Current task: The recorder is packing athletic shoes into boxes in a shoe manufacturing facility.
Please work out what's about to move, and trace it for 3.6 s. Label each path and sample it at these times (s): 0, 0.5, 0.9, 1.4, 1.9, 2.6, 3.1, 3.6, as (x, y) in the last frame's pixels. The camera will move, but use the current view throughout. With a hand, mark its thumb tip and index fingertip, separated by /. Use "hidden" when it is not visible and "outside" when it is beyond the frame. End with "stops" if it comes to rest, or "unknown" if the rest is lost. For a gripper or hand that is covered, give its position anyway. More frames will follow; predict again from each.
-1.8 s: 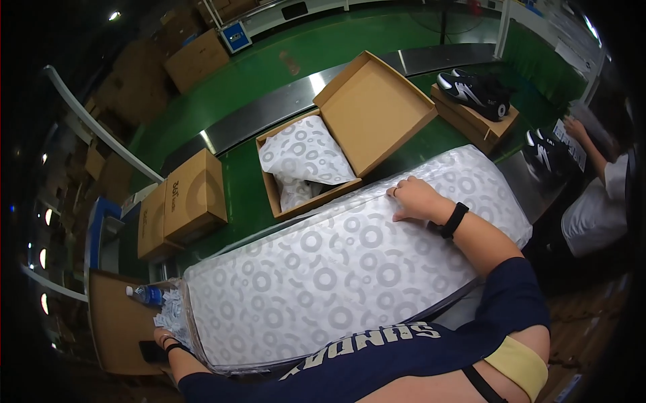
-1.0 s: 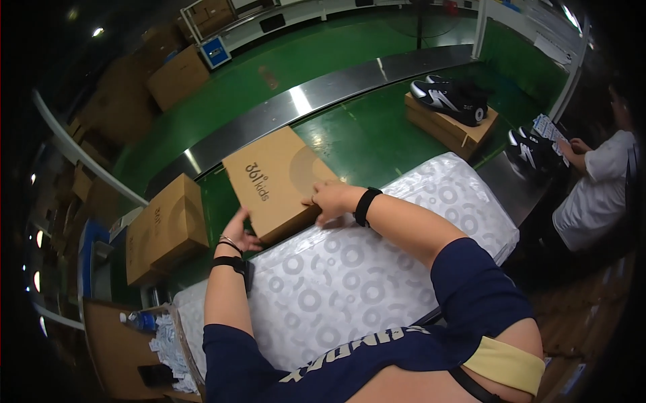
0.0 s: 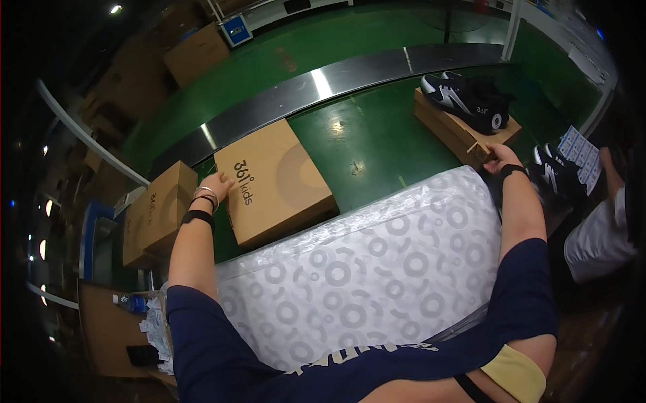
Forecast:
brown 361 kids shoebox: (275, 181) (273, 185) (238, 169) (206, 181) stops
brown 361 kids shoebox: (464, 128) (453, 126) (346, 142) (251, 195) stops
black and silver sneaker: (463, 105) (437, 101) (309, 120) (267, 161) (266, 183) (231, 330) (210, 339) (216, 343)
black and silver sneaker: (477, 91) (458, 85) (334, 94) (291, 151) (281, 161) (210, 213) stops
left hand: (228, 181)/(222, 173) (267, 192)/(250, 184) (267, 184)/(257, 162) (265, 142)/(260, 128) (251, 143)/(252, 140) (210, 331)/(208, 316) (205, 350)/(185, 346) (200, 345)/(185, 337)
right hand: (487, 138)/(488, 148) (480, 137)/(482, 146) (348, 156)/(357, 162) (292, 132)/(289, 121) (271, 133)/(273, 125) (212, 284)/(213, 269) (265, 265)/(267, 254) (258, 273)/(256, 256)

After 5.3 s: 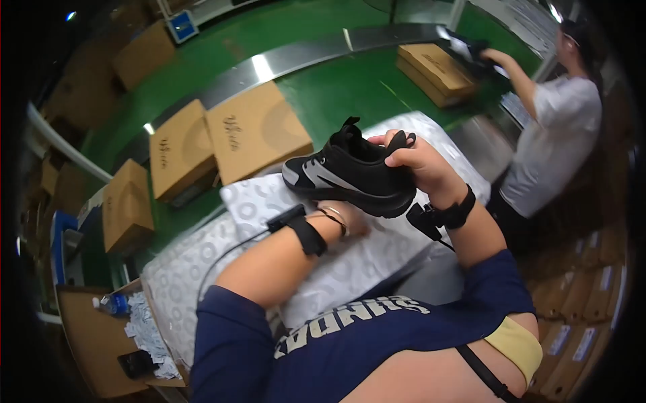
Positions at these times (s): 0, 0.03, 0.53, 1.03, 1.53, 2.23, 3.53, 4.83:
brown 361 kids shoebox: (257, 131) (257, 131) (257, 131) (257, 131) (257, 131) (257, 131) (279, 115) (299, 108)
black and silver sneaker: (350, 176) (355, 179) (333, 215) (335, 224) (335, 224) hidden hidden (299, 141)
patterned white tissue sheet: (323, 237) (324, 241) (296, 225) (286, 237) (288, 234) (313, 237) (307, 239) (273, 117)
left hand: (365, 229)/(362, 198) (364, 226)/(362, 197) (342, 285)/(348, 269) (282, 255)/(274, 229) (287, 254)/(279, 228) (235, 220)/(230, 197) (236, 129)/(246, 133) (225, 105)/(259, 111)
right hand: (381, 158)/(372, 141) (391, 165)/(382, 147) (349, 273)/(343, 264) (443, 185)/(444, 172) (445, 186)/(443, 174) (331, 362)/(314, 354) (316, 133)/(333, 97) (307, 113)/(300, 113)

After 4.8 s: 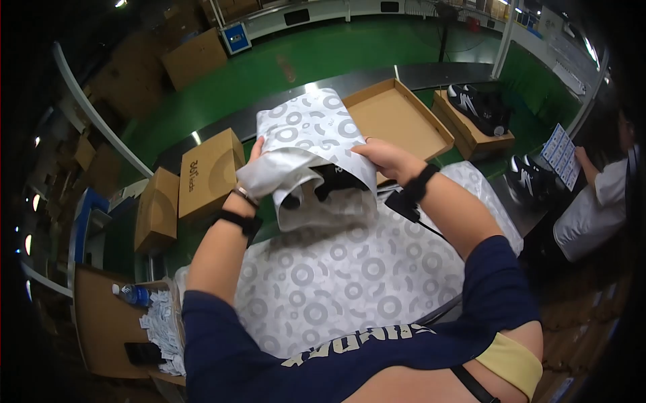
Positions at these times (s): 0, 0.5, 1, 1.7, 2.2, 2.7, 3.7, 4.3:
brown 361 kids shoebox: (211, 175) (211, 175) (211, 175) (211, 175) (211, 175) (211, 175) (211, 175) (198, 180)
brown 361 kids shoebox: (471, 125) (471, 125) (471, 125) (471, 125) (471, 125) (471, 125) (452, 132) (457, 132)
black and silver sneaker: (475, 110) (475, 110) (475, 110) (475, 110) (475, 110) (475, 110) (462, 115) (467, 116)
black and silver sneaker: (490, 102) (490, 102) (490, 102) (490, 102) (490, 102) (490, 102) (473, 108) (481, 109)
patterned white tissue sheet: (315, 156) (297, 170) (297, 170) (297, 170) (297, 170) (297, 170) hidden hidden
left hand: (268, 138)/(302, 146) (180, 242)/(176, 236) (162, 330)/(164, 332) (144, 343)/(147, 345) (139, 345)/(146, 352) (151, 234)/(149, 223) (163, 233)/(144, 228) (184, 234)/(180, 233)
right hand: (349, 154)/(342, 153) (384, 215)/(377, 192) (393, 204)/(391, 185) (414, 208)/(410, 189) (413, 209)/(411, 191) (414, 191)/(425, 178) (479, 140)/(480, 147) (465, 143)/(466, 144)

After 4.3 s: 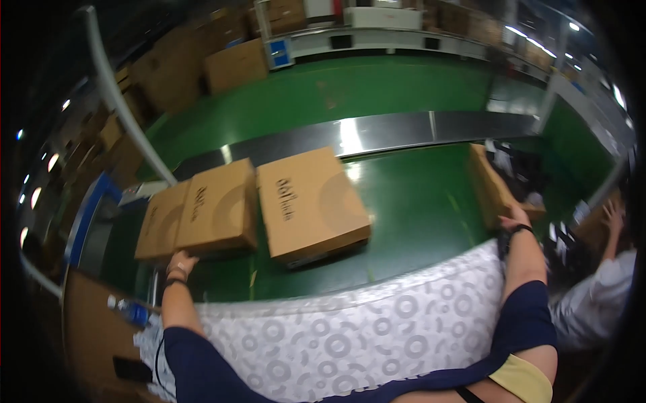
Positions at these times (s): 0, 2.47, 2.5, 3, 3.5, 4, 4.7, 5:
brown 361 kids shoebox: (218, 207) (178, 236) stops
brown 361 kids shoebox: (500, 188) (356, 234) stops
brown 361 kids shoebox: (163, 222) (138, 248) stops
black and silver sneaker: (513, 173) (348, 386) (341, 391) (336, 391) hidden hidden hidden hidden
black and silver sneaker: (528, 168) (371, 214) (371, 214) (371, 214) (371, 214) (371, 214) (437, 289) (439, 348)
patterned white tissue sheet: hidden (292, 363) (292, 363) (287, 366) (284, 336) (390, 343) (391, 359) (362, 358)
left hand: (193, 259)/(188, 257) (230, 391)/(201, 382) (230, 391)/(202, 381) (231, 391)/(208, 380) outside/(379, 389) (397, 343)/(402, 315) (430, 356)/(441, 302) outside
right hand: (507, 202)/(507, 202) (361, 309)/(359, 296) (362, 308)/(360, 296) (360, 312)/(358, 299) (318, 343)/(322, 285) (438, 252)/(428, 240) (475, 270)/(455, 254) (432, 397)/(431, 393)

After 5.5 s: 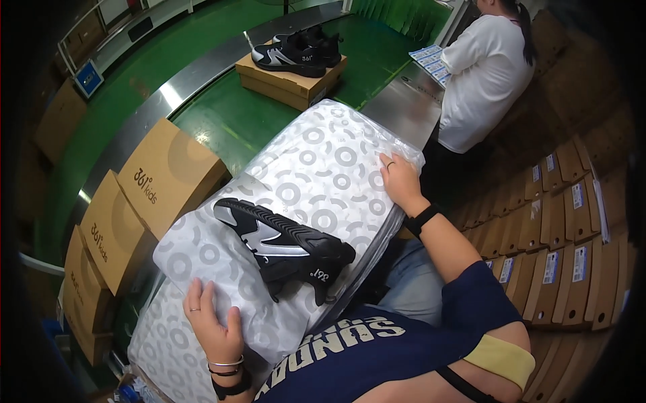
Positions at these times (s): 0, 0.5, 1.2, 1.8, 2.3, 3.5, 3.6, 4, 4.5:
brown 361 kids shoebox: (172, 173) (172, 173) (172, 173) (159, 175) (200, 137) stops
patterned white tissue sheet: (242, 267) (235, 267) (238, 275) (169, 177) stops
left hand: (232, 311)/(211, 287) (237, 308)/(218, 284) (159, 312)/(155, 282) (130, 222)/(153, 215) (178, 235)/(143, 220) (113, 358)/(117, 358) (150, 384)/(155, 389) outside outside
right hand: (382, 170)/(383, 154) (385, 167)/(387, 166) (307, 324)/(292, 319) (205, 178)/(191, 149) (250, 134)/(259, 125) (273, 211)/(255, 183) (271, 212)/(253, 184) (265, 216)/(245, 189) (271, 203)/(255, 178)

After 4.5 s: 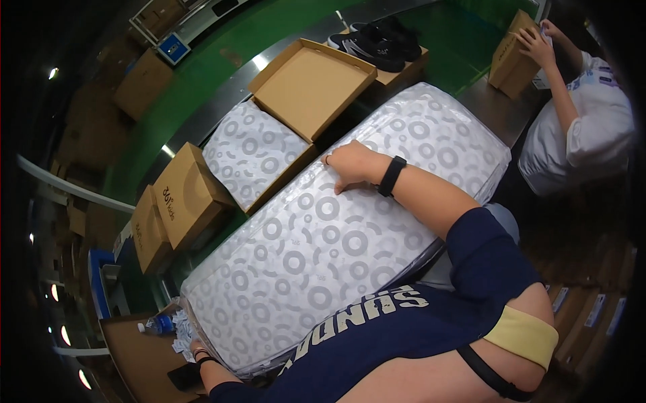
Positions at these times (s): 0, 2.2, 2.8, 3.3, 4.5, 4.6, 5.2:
brown 361 kids shoebox: (288, 119) (228, 145) (214, 165) stops
brown 361 kids shoebox: (399, 73) (322, 90) (282, 114) stops
black and silver sneaker: (367, 49) (298, 78) (241, 172) (274, 259) hidden hidden hidden
black and silver sneaker: (390, 37) (334, 65) (267, 96) (267, 96) (267, 96) (267, 96) (300, 92)
patterned white tissue sheet: hidden (321, 234) (321, 234) (321, 234) (314, 191) (343, 199) (343, 216)
left hand: (183, 337)/(183, 339) (232, 189)/(219, 183) (279, 211)/(231, 191) (238, 304)/(238, 297) (338, 271)/(323, 221) (337, 254)/(328, 213) (365, 207)/(376, 166)
right hand: (341, 189)/(329, 163) (300, 120)/(317, 104) (275, 134)/(273, 107) (264, 207)/(262, 191) (338, 168)/(317, 152) (365, 176)/(354, 166) (299, 104)/(303, 82)

